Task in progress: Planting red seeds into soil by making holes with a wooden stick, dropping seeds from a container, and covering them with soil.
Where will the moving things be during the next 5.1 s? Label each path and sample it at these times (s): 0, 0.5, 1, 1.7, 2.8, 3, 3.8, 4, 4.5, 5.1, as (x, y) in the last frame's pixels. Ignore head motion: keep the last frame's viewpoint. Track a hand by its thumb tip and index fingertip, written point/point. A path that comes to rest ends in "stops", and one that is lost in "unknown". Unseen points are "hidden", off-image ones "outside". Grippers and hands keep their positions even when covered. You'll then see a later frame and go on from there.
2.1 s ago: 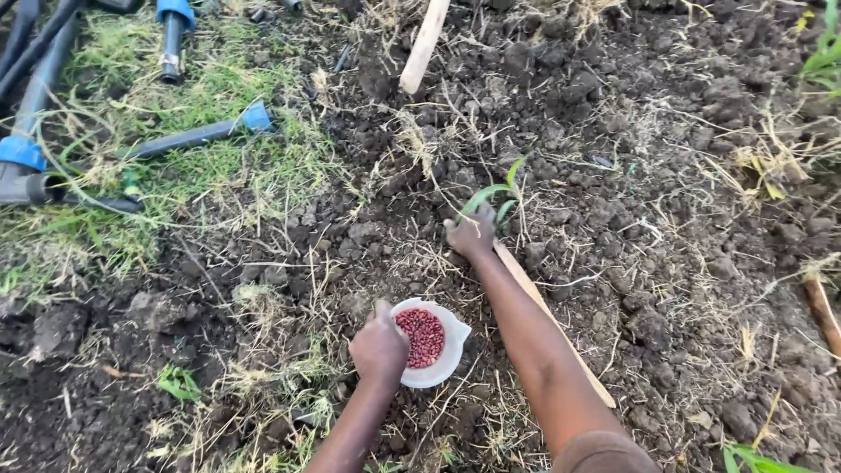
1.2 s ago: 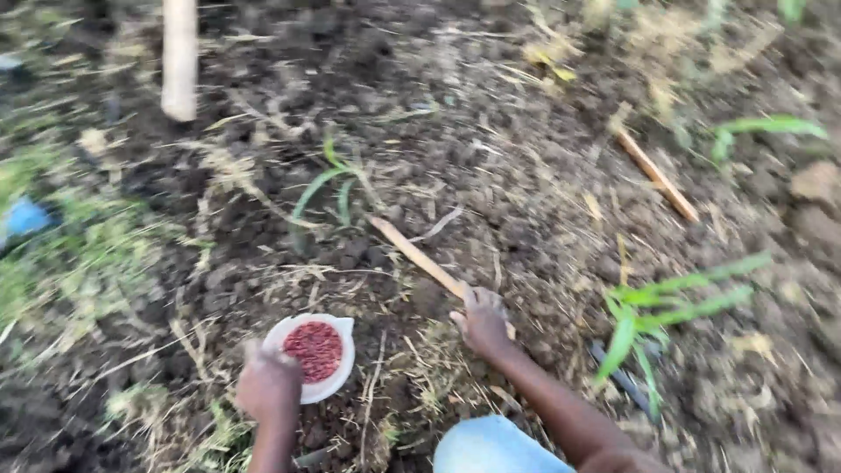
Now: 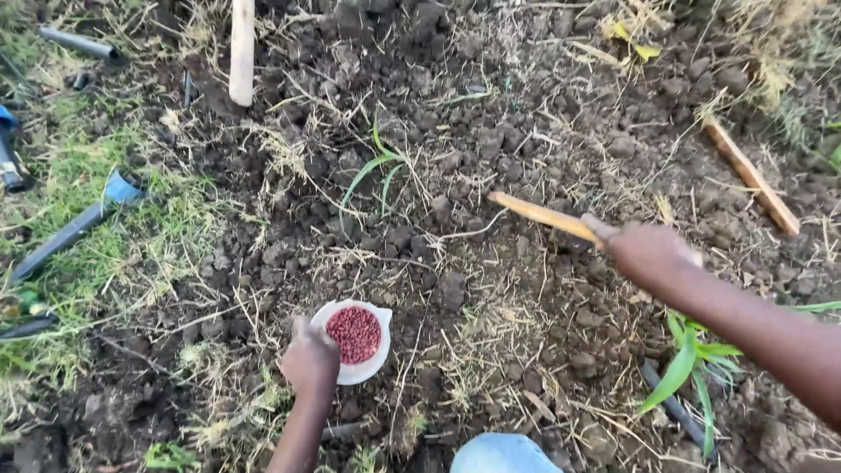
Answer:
pointed wooden digging stick: (578, 229) (587, 250) (558, 275) (593, 231) (597, 197) stops
thin pale root: (473, 233) (473, 233) (473, 233) (511, 221) (557, 202) stops
left hand: (318, 343)/(311, 330) (319, 336)/(310, 324) (321, 323)/(317, 314) (321, 332)/(319, 322) (321, 329)/(319, 324) (321, 329)/(318, 324) (319, 325)/(314, 328) (324, 320)/(317, 320) (321, 320)/(320, 321) (316, 325)/(317, 325)
right hand: (612, 251)/(600, 235) (650, 275)/(603, 243) (592, 296)/(588, 314) (621, 280)/(620, 269) (470, 221)/(481, 209) (470, 216)/(481, 209) (469, 235)/(476, 227) (483, 225)/(492, 219) (462, 230)/(482, 194) (450, 234)/(473, 216)

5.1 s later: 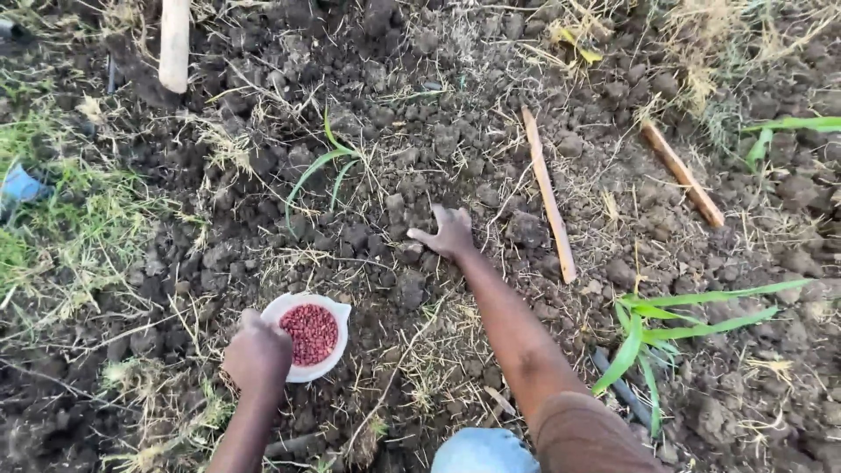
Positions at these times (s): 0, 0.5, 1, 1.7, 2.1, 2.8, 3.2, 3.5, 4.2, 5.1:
white plastic container of red seeds: (306, 336) (310, 335) (314, 334) (314, 332) (319, 320) (309, 334) stops
left hand: (264, 334)/(265, 334) (273, 332)/(266, 326) (275, 331)/(270, 328) (277, 337)/(278, 331) (292, 332)/(280, 318) (281, 336)/(274, 326) (278, 335)/(270, 326) (271, 338)/(267, 336) (272, 338)/(266, 337) (268, 336)/(267, 329)
right hand: (407, 234)/(431, 215) (426, 223)/(437, 211) (414, 223)/(427, 204) (409, 298)/(426, 287) (333, 346)/(327, 338) (320, 318)/(300, 321) (339, 321)/(323, 303) (421, 255)/(413, 237) (454, 201)/(448, 189) (431, 202)/(421, 197)

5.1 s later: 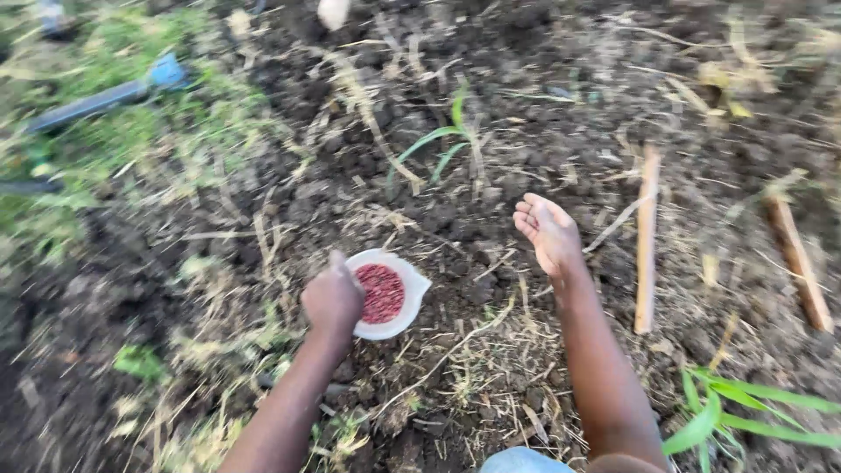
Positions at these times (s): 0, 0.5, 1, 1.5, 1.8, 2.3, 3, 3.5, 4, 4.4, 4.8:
dark soil clod: hidden hidden hidden hidden hidden (518, 254) (559, 239) (561, 238) (573, 234) stops
right hand: (537, 205)/(526, 197) (489, 232)/(489, 221) (505, 212)/(496, 172) (521, 160)/(530, 144) (488, 214)/(508, 187) (502, 268)/(523, 246) (556, 219)/(565, 220) (546, 225)/(567, 224) (547, 247)/(582, 223) (543, 234)/(564, 221) (549, 228)/(565, 224)

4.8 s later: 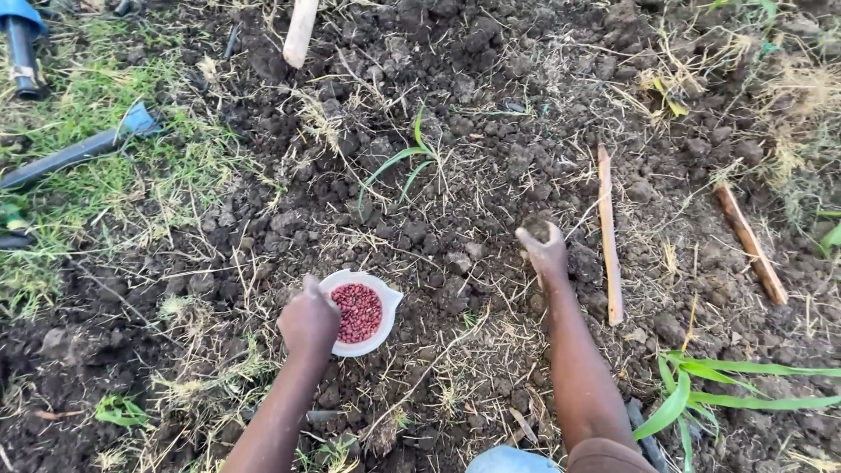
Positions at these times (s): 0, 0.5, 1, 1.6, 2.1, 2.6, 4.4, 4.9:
white plastic container of red seeds: (356, 311) (355, 311) (357, 313) (356, 314) (346, 316) (337, 318) (361, 300) (327, 307)
pointed wooden digging stick: (610, 235) (610, 235) (610, 235) (610, 235) (613, 227) (655, 344) (583, 404) (621, 363)
dark soil clod: (537, 231) (534, 232) (511, 237) hidden hidden hidden hidden hidden
left hand: (324, 299)/(319, 297) (325, 299)/(317, 297) (324, 298)/(319, 296) (321, 301)/(318, 294) (317, 302)/(310, 305) (308, 303)/(299, 304) (389, 268)/(365, 263) (349, 293)/(326, 287)
right hand: (520, 232)/(535, 226) (515, 228)/(529, 228) (501, 231)/(512, 214) (464, 215)/(462, 209) (605, 247)/(609, 246) (687, 398)/(686, 371) (591, 437)/(604, 418) (639, 425)/(630, 409)

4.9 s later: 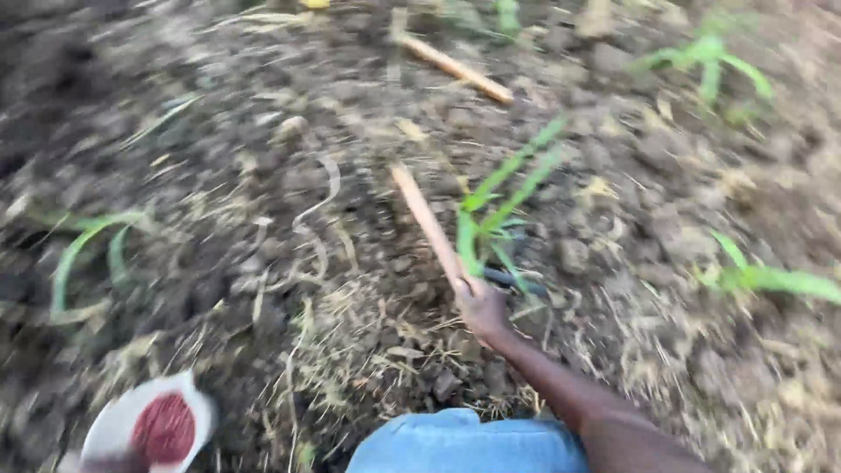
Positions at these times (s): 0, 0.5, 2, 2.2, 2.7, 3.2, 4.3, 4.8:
white plastic container of red seeds: (151, 426) hidden (163, 430) (160, 422) (169, 431) (165, 428) (172, 424) (178, 403)
pointed wooden digging stick: (438, 239) (423, 175) stops
right hand: (460, 282)/(454, 272) (383, 225)/(388, 215) (363, 244)/(380, 221) (358, 241)/(379, 217) (375, 248)/(380, 232) (365, 242)/(377, 216) (390, 245)/(390, 238) (375, 301)/(361, 276)

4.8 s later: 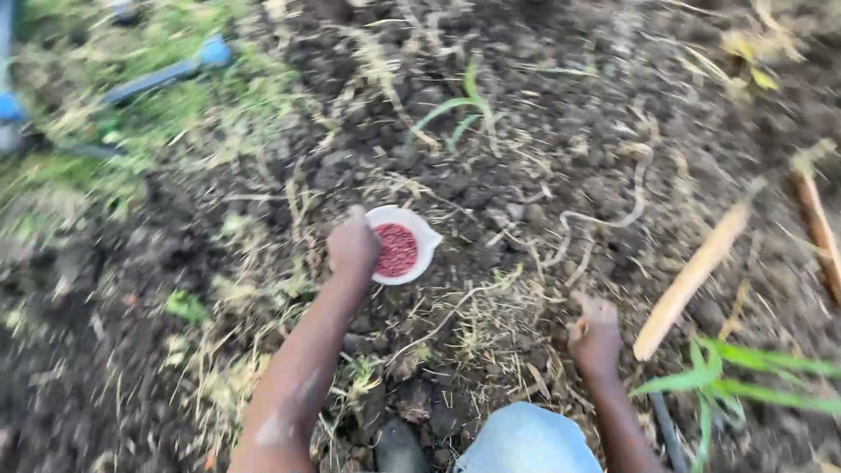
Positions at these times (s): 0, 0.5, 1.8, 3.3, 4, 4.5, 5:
white plastic container of red seeds: (397, 244) (401, 246) (392, 254) (389, 253) (379, 255) stops
small handful of red seeds: hidden hidden (518, 262) (513, 280) hidden hidden hidden
left hand: (366, 235)/(359, 223) (371, 235)/(370, 224) (365, 240)/(362, 230) (361, 239)/(356, 234) (359, 240)/(344, 235) (350, 236)/(344, 237) (349, 237)/(338, 233)
right hand: (567, 323)/(577, 297) (410, 270)/(404, 266) (527, 258)/(515, 238) (544, 259)/(510, 255) (605, 281)/(609, 269) (644, 280)/(652, 250) (578, 318)/(598, 281)

